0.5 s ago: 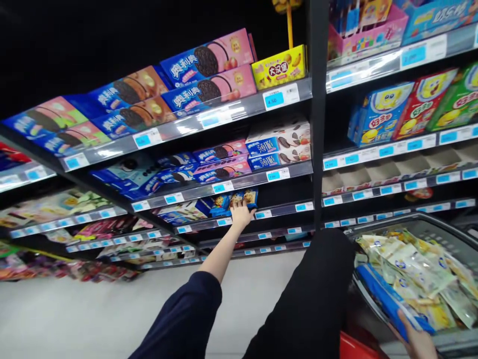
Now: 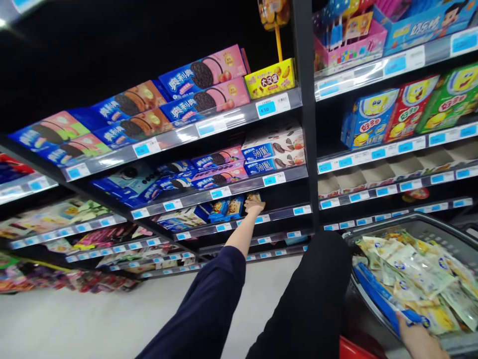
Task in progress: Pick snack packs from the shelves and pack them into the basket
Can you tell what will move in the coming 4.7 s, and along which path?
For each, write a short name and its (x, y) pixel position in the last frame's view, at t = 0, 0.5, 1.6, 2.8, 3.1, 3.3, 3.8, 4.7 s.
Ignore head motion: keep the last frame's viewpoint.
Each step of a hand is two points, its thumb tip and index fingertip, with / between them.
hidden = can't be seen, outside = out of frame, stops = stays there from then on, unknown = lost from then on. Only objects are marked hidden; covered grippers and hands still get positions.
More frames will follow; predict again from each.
blue cookie packs: (253, 200) (268, 242) (331, 302) (327, 299) (330, 298) (332, 306) stops
left hand: (268, 198)/(257, 195) (240, 241)/(253, 247) (306, 293)/(305, 274) (328, 311)/(333, 304) (329, 312)/(331, 309) (307, 295)/(306, 293) (293, 284)/(290, 280) (280, 284)/(284, 291)

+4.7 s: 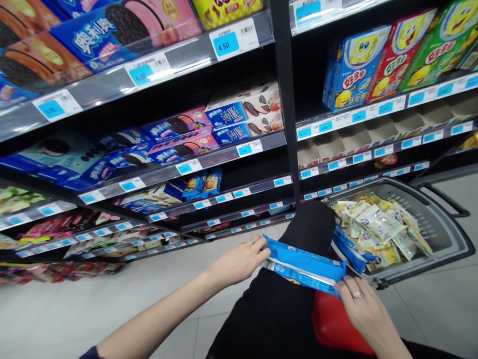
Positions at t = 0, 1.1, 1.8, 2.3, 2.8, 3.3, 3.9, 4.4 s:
blue cookie packs: (303, 265) (304, 265) (307, 263) (308, 259) (312, 266) (316, 260) (322, 250) (330, 253)
left hand: (257, 253)/(262, 259) (261, 257)/(269, 248) (270, 238)/(262, 250) (272, 233)/(268, 242) (276, 246)/(279, 257) (279, 238)/(277, 235) (280, 226)/(278, 231) (289, 231)/(284, 234)
right hand: (342, 289)/(336, 286) (347, 298)/(337, 297) (352, 274)/(351, 272) unknown

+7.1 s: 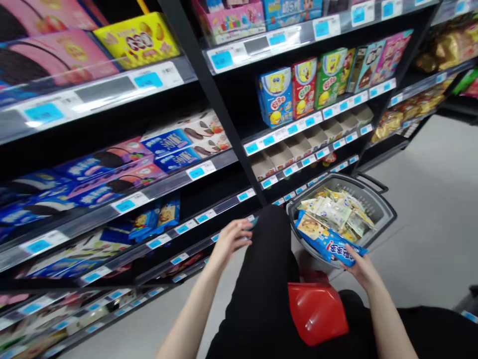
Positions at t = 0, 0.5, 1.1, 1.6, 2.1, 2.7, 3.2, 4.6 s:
blue cookie packs: (327, 240) (323, 240) (321, 239) (314, 230) stops
blue cookie packs: (168, 213) (167, 214) (183, 211) (307, 268) (337, 242) (339, 237) (337, 239) (346, 256)
left hand: (245, 223)/(249, 222) (185, 215)/(168, 214) (179, 212)/(185, 215) (280, 252)/(295, 276) (305, 235)/(305, 220) (310, 243)/(311, 226) (309, 236)/(311, 230) (315, 239)/(314, 218)
right hand: (346, 247)/(348, 246) (330, 251)/(335, 250) (339, 241)/(341, 243) (362, 256)/(337, 231) (371, 245)/(368, 232) (378, 245)/(376, 231) (369, 243)/(369, 244) (345, 245)/(339, 234)

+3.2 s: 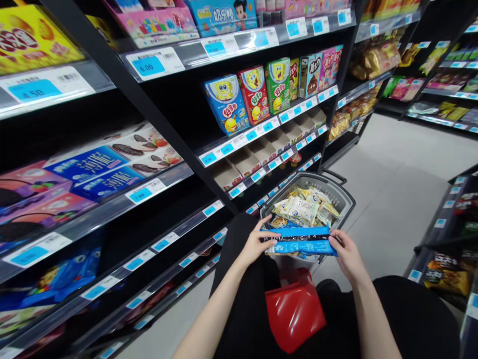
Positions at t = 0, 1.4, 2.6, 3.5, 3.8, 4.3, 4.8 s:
blue cookie packs: (300, 241) (309, 256) (299, 239) (277, 247) (240, 283) stops
left hand: (278, 242)/(279, 236) (283, 245)/(281, 223) (277, 239)/(277, 226) (255, 240)/(256, 232) (213, 291)/(219, 273) (215, 291)/(221, 284) (206, 289)/(215, 285)
right hand: (329, 236)/(330, 237) (310, 243)/(306, 233) (330, 241)/(328, 230) (307, 249)/(307, 249) (277, 276)/(279, 282) (279, 273)/(282, 275) (280, 268)/(283, 275)

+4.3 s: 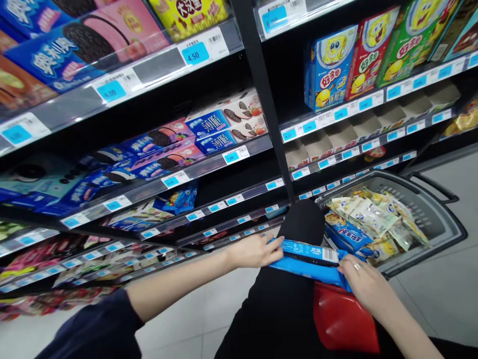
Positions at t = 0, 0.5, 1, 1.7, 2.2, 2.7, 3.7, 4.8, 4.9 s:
blue cookie packs: (307, 262) (305, 263) (304, 263) (306, 268) (304, 270) (303, 273) (291, 271) stops
left hand: (274, 254)/(278, 250) (268, 249)/(273, 249) (263, 247)/(271, 245) (267, 242)/(265, 251) (268, 240)/(264, 249) (296, 270)/(303, 263) (325, 281)/(320, 276) (265, 259)/(268, 249) (258, 260)/(264, 247)
right hand: (341, 269)/(340, 272) (340, 264)/(341, 272) (340, 266)/(340, 273) (344, 267)/(346, 276) (339, 283)/(336, 275) (344, 282)/(332, 273) (334, 281)/(324, 283) (330, 266)/(337, 278) (331, 266)/(337, 278)

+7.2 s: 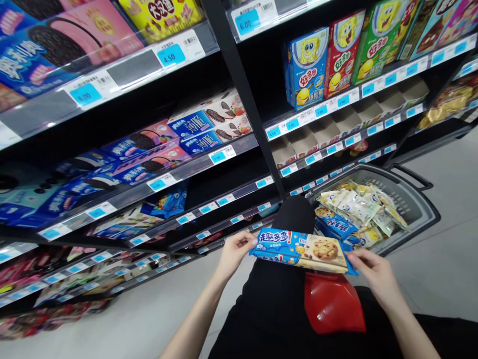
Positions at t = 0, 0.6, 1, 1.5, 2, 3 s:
blue cookie packs: (301, 250) (290, 240) (292, 244) (284, 247) (287, 244) (306, 294)
left hand: (256, 240)/(255, 243) (256, 238)/(254, 234) (251, 240)/(252, 242) (245, 241)/(247, 233) (270, 242)/(264, 236) (322, 289)/(315, 275)
right hand: (351, 257)/(346, 258) (329, 242)/(333, 239) (334, 249)/(332, 250) (324, 260)/(320, 256) (307, 238)/(318, 228) (332, 250)/(339, 257)

